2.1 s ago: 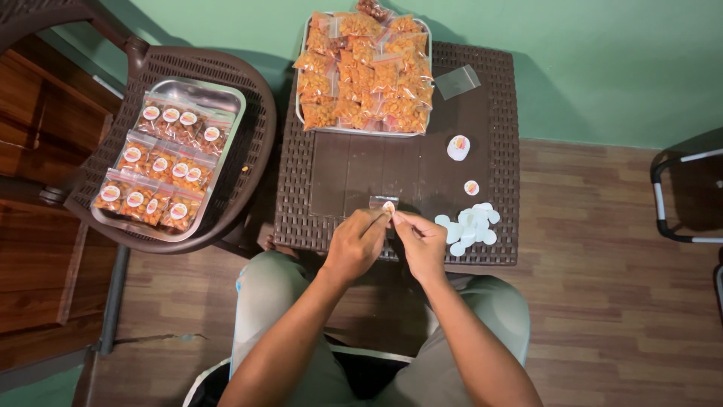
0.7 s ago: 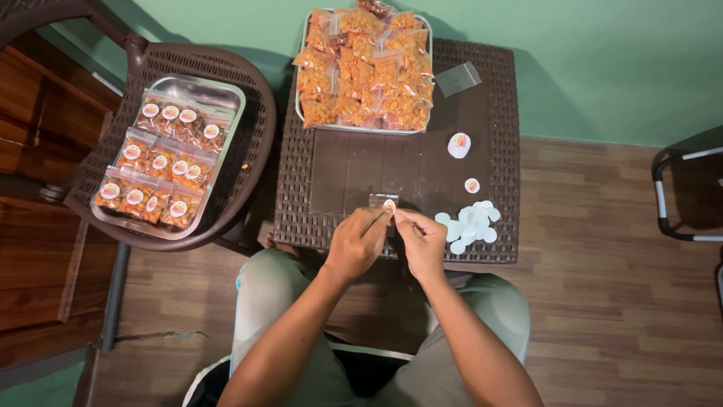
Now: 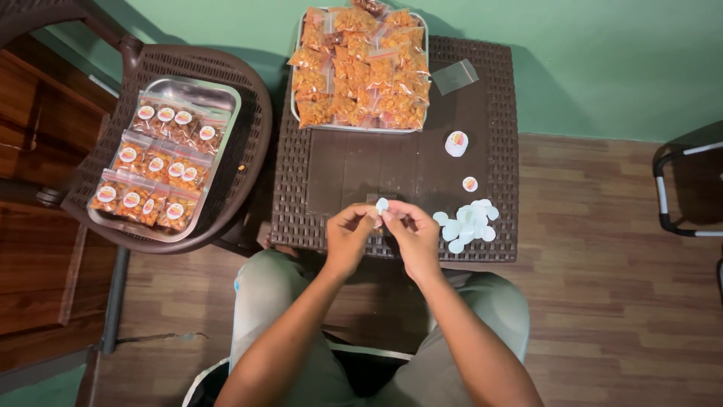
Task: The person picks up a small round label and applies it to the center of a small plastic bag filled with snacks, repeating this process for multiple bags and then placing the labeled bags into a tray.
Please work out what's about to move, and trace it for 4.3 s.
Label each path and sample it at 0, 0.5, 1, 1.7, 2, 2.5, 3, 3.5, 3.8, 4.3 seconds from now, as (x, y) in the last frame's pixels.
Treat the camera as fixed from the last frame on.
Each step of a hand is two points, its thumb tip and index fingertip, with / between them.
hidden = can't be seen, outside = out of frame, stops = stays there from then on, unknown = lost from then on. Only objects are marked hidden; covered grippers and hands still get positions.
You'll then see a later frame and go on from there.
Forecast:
round printed sticker label: (382, 206) (385, 209) (382, 214) (383, 219) (385, 221) stops
right hand: (382, 213)/(386, 202) (388, 213)/(394, 210) (386, 216)/(391, 215) (391, 216)/(385, 220) (391, 217)/(387, 222) (392, 219)/(387, 224) stops

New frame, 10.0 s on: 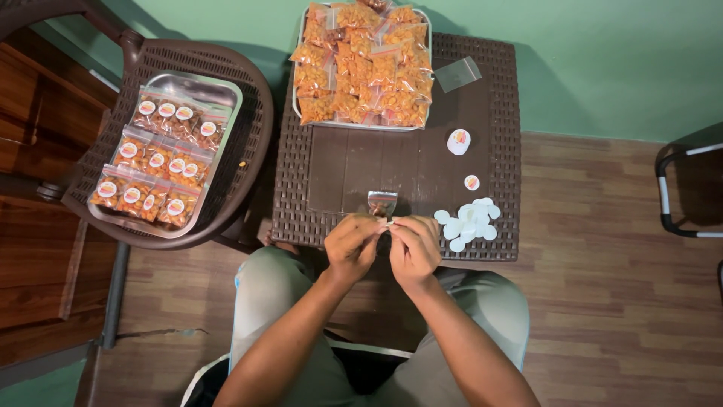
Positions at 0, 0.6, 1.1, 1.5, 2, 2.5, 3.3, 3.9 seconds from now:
left hand: (383, 227)/(386, 226) (383, 227)/(386, 228) (382, 227)/(387, 229) (382, 227)/(387, 231) (383, 227)/(388, 228) (382, 227)/(387, 228) (379, 224)/(383, 221) (377, 212)/(383, 210)

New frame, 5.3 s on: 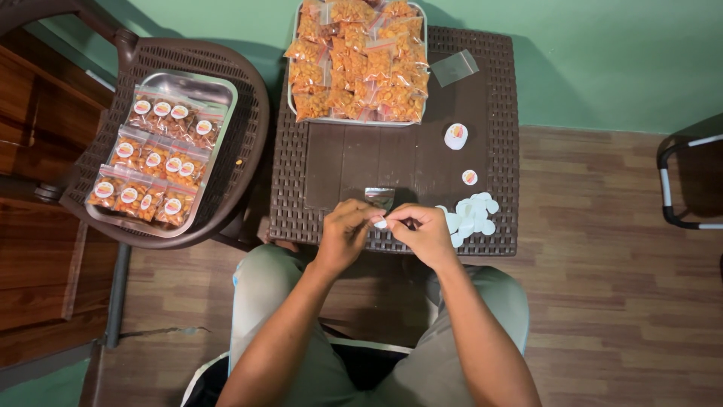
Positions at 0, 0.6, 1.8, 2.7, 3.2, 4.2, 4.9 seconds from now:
round printed sticker label: (380, 223) (381, 224) (383, 206) stops
right hand: (389, 226)/(386, 221) (388, 230)/(386, 224) (388, 212)/(383, 212) stops

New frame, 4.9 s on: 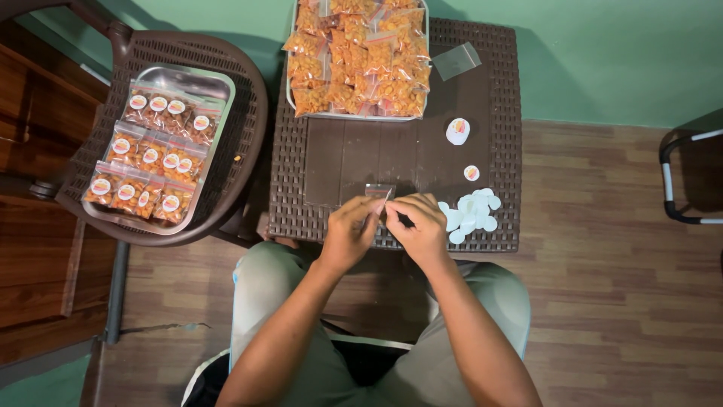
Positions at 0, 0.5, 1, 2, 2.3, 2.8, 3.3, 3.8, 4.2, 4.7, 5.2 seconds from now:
white round sticker backing paper: hidden hidden hidden hidden hidden (389, 200) (390, 197) (392, 199) (391, 199) (394, 202) (408, 202)
left hand: (381, 210)/(389, 200) (379, 212)/(387, 205) (380, 213)/(387, 205) (383, 211)/(390, 203) (383, 211)/(389, 204) (379, 205)/(382, 200) (387, 214)/(396, 202) (388, 209)/(386, 207) (383, 207)/(378, 208) (385, 206)/(380, 204) (372, 199)/(372, 194)

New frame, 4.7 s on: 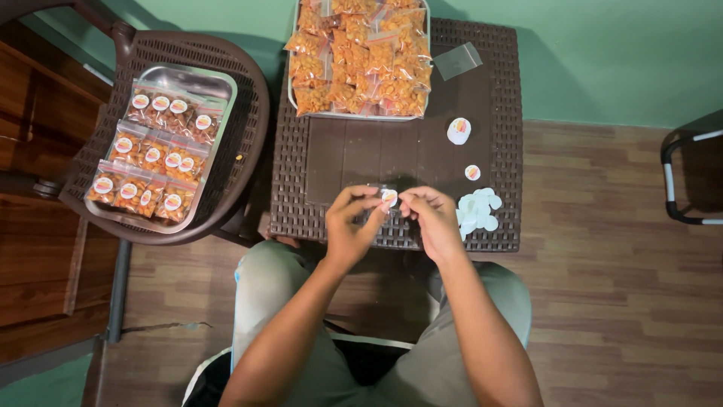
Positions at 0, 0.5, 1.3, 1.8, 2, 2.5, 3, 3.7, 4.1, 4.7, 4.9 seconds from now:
round printed sticker label: (389, 198) (378, 194) (378, 188) (386, 196) (388, 200) (389, 206) (380, 204) stops
white round sticker backing paper: (396, 201) (410, 201) (431, 201) (471, 203) (471, 202) hidden hidden hidden hidden hidden hidden
left hand: (388, 205)/(382, 203) (374, 198)/(374, 193) (372, 191)/(373, 189) (382, 200)/(383, 198) (384, 202)/(385, 201) (387, 206)/(388, 205) (372, 208)/(372, 204) (375, 210)/(371, 206) (376, 211)/(371, 208) (376, 209)/(369, 200) (373, 209)/(378, 197)
right hand: (405, 197)/(399, 195) (390, 206)/(391, 202) (437, 207)/(440, 197) (471, 216)/(470, 206) (471, 207)/(470, 194) (404, 210)/(402, 204) (390, 205)/(386, 204) (386, 208)/(387, 206) (387, 206)/(388, 205) (388, 208)/(395, 204) (391, 210)/(394, 198)

